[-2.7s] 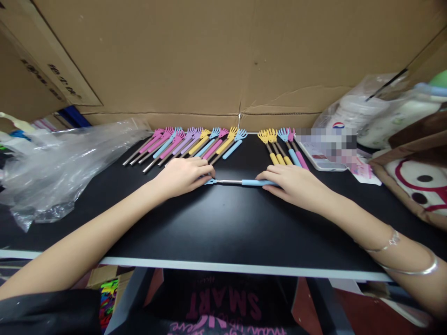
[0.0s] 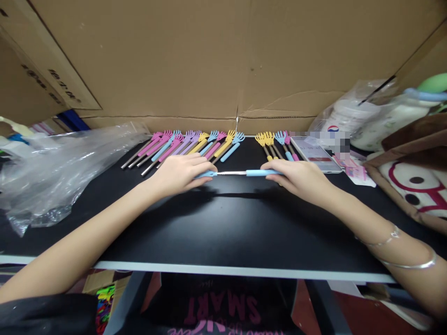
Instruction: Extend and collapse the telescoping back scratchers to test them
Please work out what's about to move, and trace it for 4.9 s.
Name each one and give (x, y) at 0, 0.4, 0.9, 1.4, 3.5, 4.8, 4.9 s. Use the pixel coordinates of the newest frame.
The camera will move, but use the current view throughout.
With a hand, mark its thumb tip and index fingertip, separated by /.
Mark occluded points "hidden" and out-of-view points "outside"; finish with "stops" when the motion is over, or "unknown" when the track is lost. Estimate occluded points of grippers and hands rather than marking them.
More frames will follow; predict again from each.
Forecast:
blue telescoping back scratcher: (239, 173) (239, 169) (236, 168) (246, 150) (247, 163) (244, 155) (243, 157)
left hand: (212, 178)/(212, 173) (207, 174)/(208, 171) (190, 172)/(189, 179) (166, 159)/(169, 161) (196, 167)/(194, 165) (195, 160)/(191, 157) (193, 159)/(189, 157)
right hand: (266, 175)/(264, 173) (273, 170)/(270, 169) (298, 171)/(292, 176) (334, 151)/(332, 153) unknown

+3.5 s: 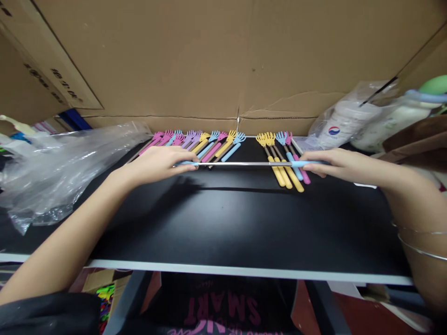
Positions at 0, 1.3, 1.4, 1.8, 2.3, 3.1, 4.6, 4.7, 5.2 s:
blue telescoping back scratcher: (248, 164) (245, 155) (244, 157) (242, 159) (242, 185) (243, 160) (247, 159) (246, 160) (243, 186)
left hand: (197, 167)/(195, 165) (196, 160)/(192, 157) (194, 159)/(190, 157) (198, 163)/(194, 161) (221, 187)/(215, 184) (197, 164)/(192, 163) (196, 162)/(192, 162) (202, 167)/(198, 166) (221, 189)/(216, 185)

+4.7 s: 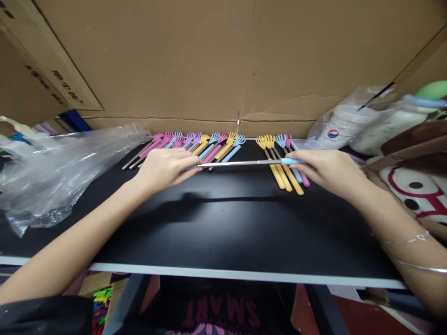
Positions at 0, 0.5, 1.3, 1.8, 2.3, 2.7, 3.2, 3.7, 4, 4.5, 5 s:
blue telescoping back scratcher: (246, 163) (243, 188) (248, 160) (242, 190) (247, 164) (245, 163) (241, 192) (245, 175) (250, 164) (246, 165) (245, 185)
left hand: (202, 169)/(198, 168) (221, 192)/(216, 187) (194, 163)/(188, 161) (224, 194)/(217, 190) (203, 170)/(199, 167) (198, 168)/(194, 166) (221, 192)/(215, 188) (212, 181)/(207, 179) (199, 170)/(198, 168) (201, 172)/(200, 169) (217, 186)/(214, 183)
right hand: (289, 167)/(284, 163) (264, 193)/(262, 187) (301, 163)/(299, 161) (260, 196)/(260, 190) (292, 168)/(291, 168) (292, 166)/(295, 168) (260, 193)/(259, 188) (280, 176)/(278, 176) (296, 165)/(293, 166) (288, 166)/(286, 167) (266, 189)/(265, 185)

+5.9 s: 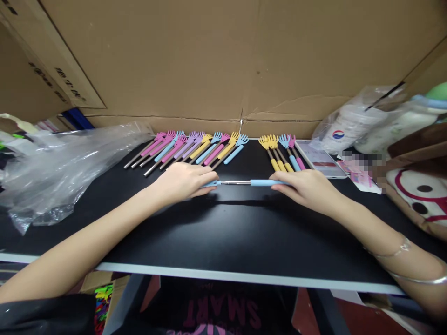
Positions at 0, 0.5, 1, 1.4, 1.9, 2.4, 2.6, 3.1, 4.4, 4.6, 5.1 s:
blue telescoping back scratcher: (243, 182) (248, 156) (248, 159) (243, 185) (242, 175) (245, 162) (244, 164) (242, 185) (243, 180) (242, 183) (245, 191)
left hand: (216, 186)/(210, 180) (195, 160)/(192, 156) (199, 164)/(194, 159) (218, 189)/(211, 183) (207, 177)/(202, 169) (195, 165)/(191, 159) (197, 168)/(190, 164) (215, 188)/(207, 183) (213, 181)/(205, 178) (219, 186)/(210, 182) (220, 189)/(220, 180)
right hand: (272, 185)/(274, 185) (306, 159)/(308, 160) (305, 161)/(308, 163) (272, 188)/(276, 188) (284, 182)/(287, 183) (303, 166)/(312, 170) (298, 167)/(305, 170) (275, 187)/(281, 186) (281, 179)/(286, 179) (271, 186)/(275, 185) (264, 196)/(257, 189)

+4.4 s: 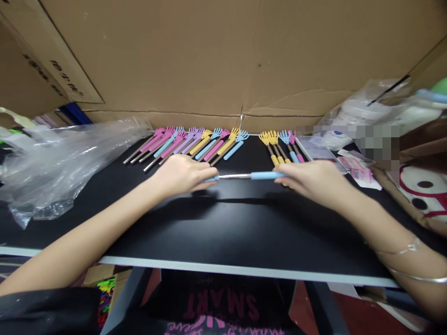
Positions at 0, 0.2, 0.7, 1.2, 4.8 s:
blue telescoping back scratcher: (243, 176) (242, 179) (245, 187) (265, 157) (265, 159)
left hand: (213, 176)/(205, 174) (218, 182)/(210, 178) (220, 185)/(220, 176) (204, 162)/(207, 150) (206, 176)/(209, 175)
right hand: (281, 175)/(286, 175) (271, 182)/(275, 181) (264, 192)/(257, 185) (288, 170)/(270, 163) unknown

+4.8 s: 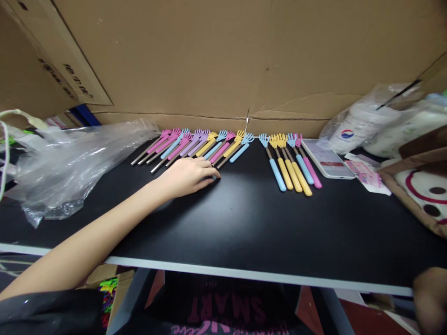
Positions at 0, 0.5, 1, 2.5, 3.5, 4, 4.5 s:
blue-claw back scratcher with bare metal shaft: (244, 145) (244, 145) (244, 145) (241, 197) (228, 169) (227, 167) (230, 164)
blue handle sleeve: (240, 153) (240, 153) (240, 153) hidden (284, 161) stops
left hand: (213, 179)/(216, 178) (214, 179)/(217, 179) (215, 177)/(221, 170) (222, 179)/(231, 176) (212, 168)/(217, 167) (213, 168)/(219, 164) (217, 165)/(220, 160)

